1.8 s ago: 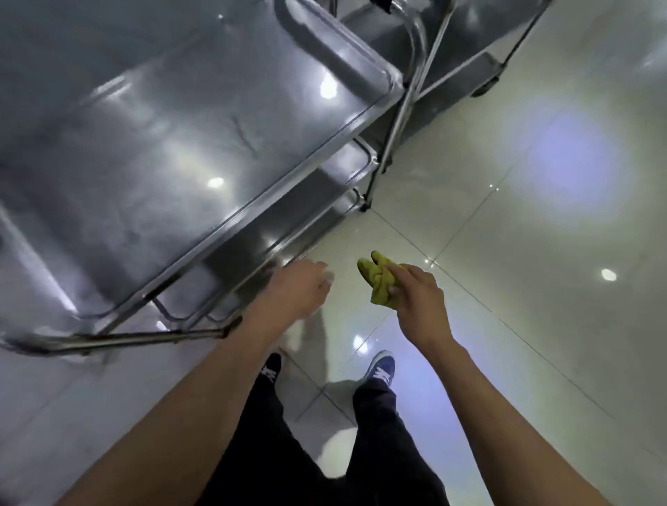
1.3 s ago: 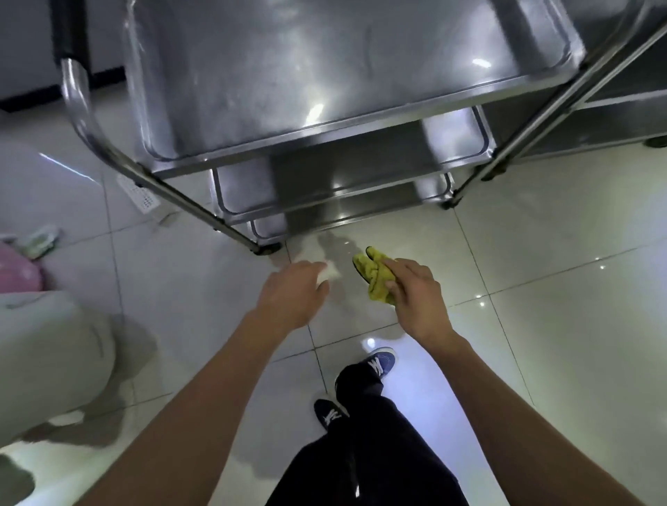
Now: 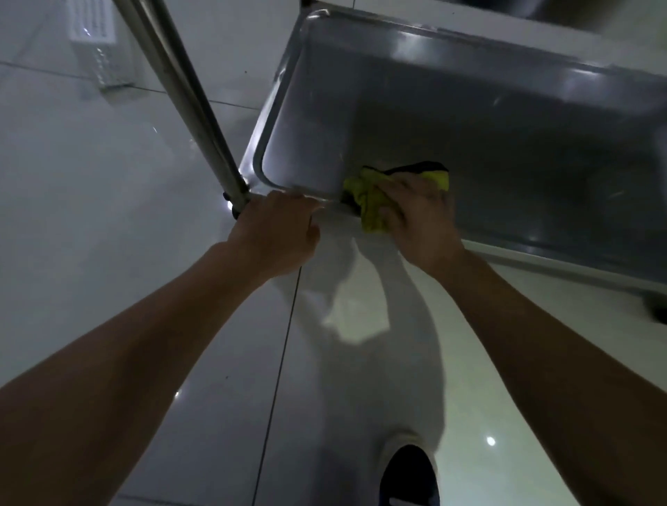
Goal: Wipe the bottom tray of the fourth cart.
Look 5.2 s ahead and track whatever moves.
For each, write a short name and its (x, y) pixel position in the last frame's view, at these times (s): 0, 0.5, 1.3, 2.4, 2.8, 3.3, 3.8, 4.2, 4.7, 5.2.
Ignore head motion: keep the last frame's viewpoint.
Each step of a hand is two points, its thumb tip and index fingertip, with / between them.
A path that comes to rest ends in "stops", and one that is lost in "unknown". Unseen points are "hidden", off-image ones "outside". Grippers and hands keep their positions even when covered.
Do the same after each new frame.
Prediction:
yellow cleaning cloth with black trim: (394, 193) (389, 196) (326, 178) (516, 211) (499, 222) (395, 195) (283, 163) (375, 183) (522, 213) (469, 184)
left hand: (311, 222)/(311, 220) (282, 217)/(294, 201) (278, 218)/(277, 215) (396, 237)/(405, 208) (390, 258)/(397, 225) (281, 229)/(292, 202) (250, 228)/(249, 215) (310, 209)/(300, 206) (377, 216)/(373, 210) (326, 188)/(318, 188)
right hand: (386, 210)/(377, 175) (365, 213)/(367, 181) (308, 195)/(303, 163) (491, 219)/(495, 185) (472, 233)/(476, 198) (368, 210)/(371, 175) (261, 181)/(252, 150) (353, 198)/(351, 164) (496, 217)/(504, 184) (437, 189)/(447, 158)

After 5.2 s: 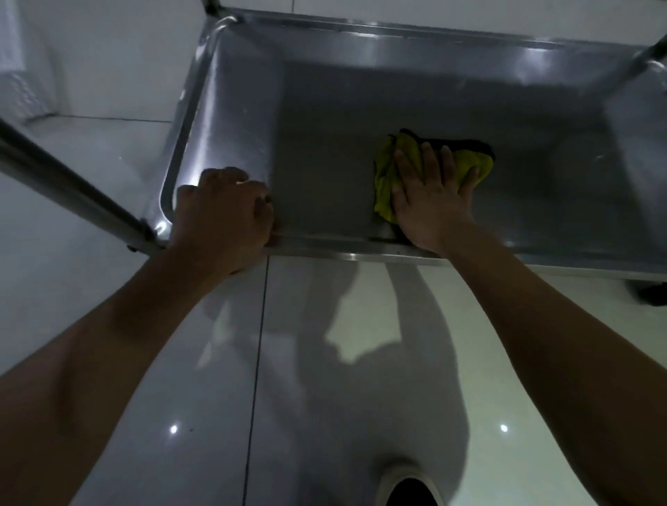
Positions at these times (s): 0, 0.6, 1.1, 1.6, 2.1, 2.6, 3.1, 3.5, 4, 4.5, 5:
yellow cleaning cloth with black trim: (429, 174) (216, 140) (266, 146) (479, 168) (479, 221) (449, 240) (440, 241) (530, 243) outside outside outside
left hand: (266, 200)/(260, 201) (194, 221)/(199, 206) (211, 218)/(206, 209) (370, 223)/(359, 198) (408, 265)/(408, 251) (376, 296)/(386, 257) (371, 285)/(372, 256) (482, 282)/(476, 257) (576, 274)/(571, 254) (579, 299)/(573, 254) (495, 250)/(471, 228)
right hand: (396, 184)/(402, 149) (189, 162)/(178, 129) (241, 162)/(234, 130) (451, 178)/(451, 148) (451, 232)/(449, 199) (419, 258)/(420, 217) (412, 256)/(403, 222) (512, 258)/(497, 223) outside outside outside/(666, 219)

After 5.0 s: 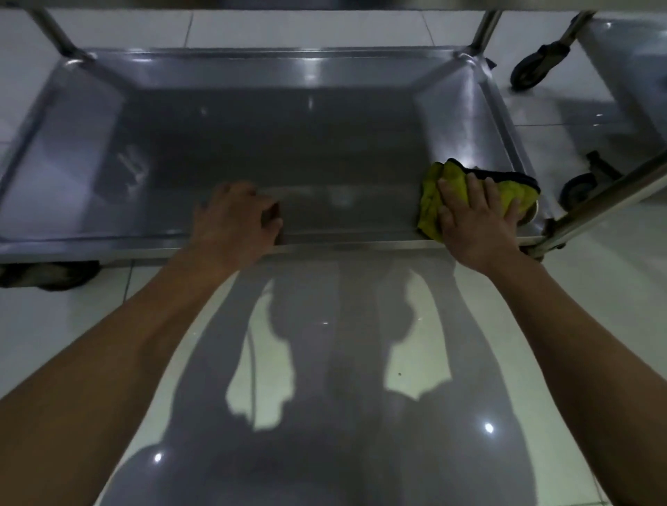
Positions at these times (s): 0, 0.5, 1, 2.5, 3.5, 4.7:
yellow cleaning cloth with black trim: (474, 200) (303, 181) (400, 184) (311, 158) (510, 160) (303, 140)
left hand: (279, 216)/(273, 201) (264, 226)/(256, 229) (296, 214)/(291, 197) (281, 214)/(272, 200) (366, 193)/(368, 182) (278, 187)/(263, 179)
right hand: (444, 206)/(447, 178) (279, 200)/(272, 169) (377, 196)/(372, 166) (288, 175)/(281, 146) (494, 161)/(495, 141) (285, 150)/(276, 128)

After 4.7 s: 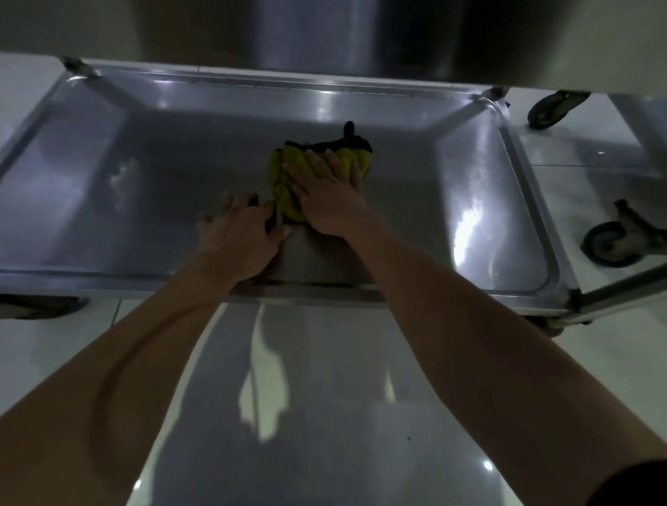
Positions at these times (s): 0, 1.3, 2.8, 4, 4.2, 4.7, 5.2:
yellow cleaning cloth with black trim: (316, 175) (472, 263) hidden hidden hidden hidden hidden
left hand: (286, 225)/(270, 214) (401, 262)/(387, 262) unknown
right hand: (296, 185)/(288, 161) (441, 283)/(447, 246) unknown

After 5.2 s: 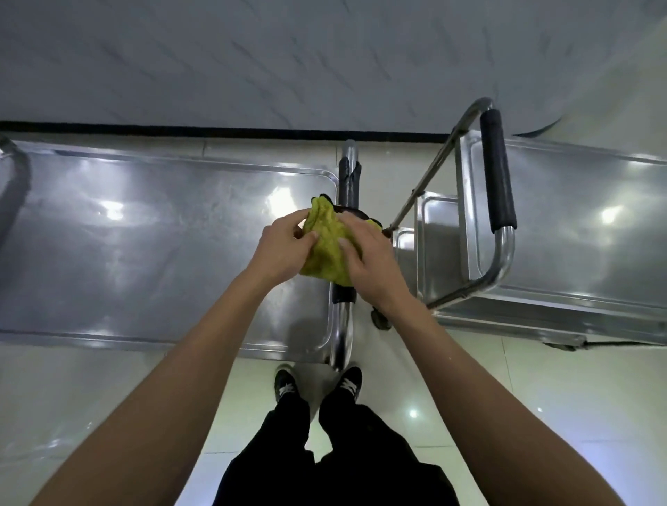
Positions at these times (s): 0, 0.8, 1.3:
left hand: (315, 231)/(324, 212) (320, 233)/(318, 215) (329, 258)/(325, 250)
right hand: (343, 239)/(342, 216) (344, 237)/(356, 213) (365, 267)/(365, 244)

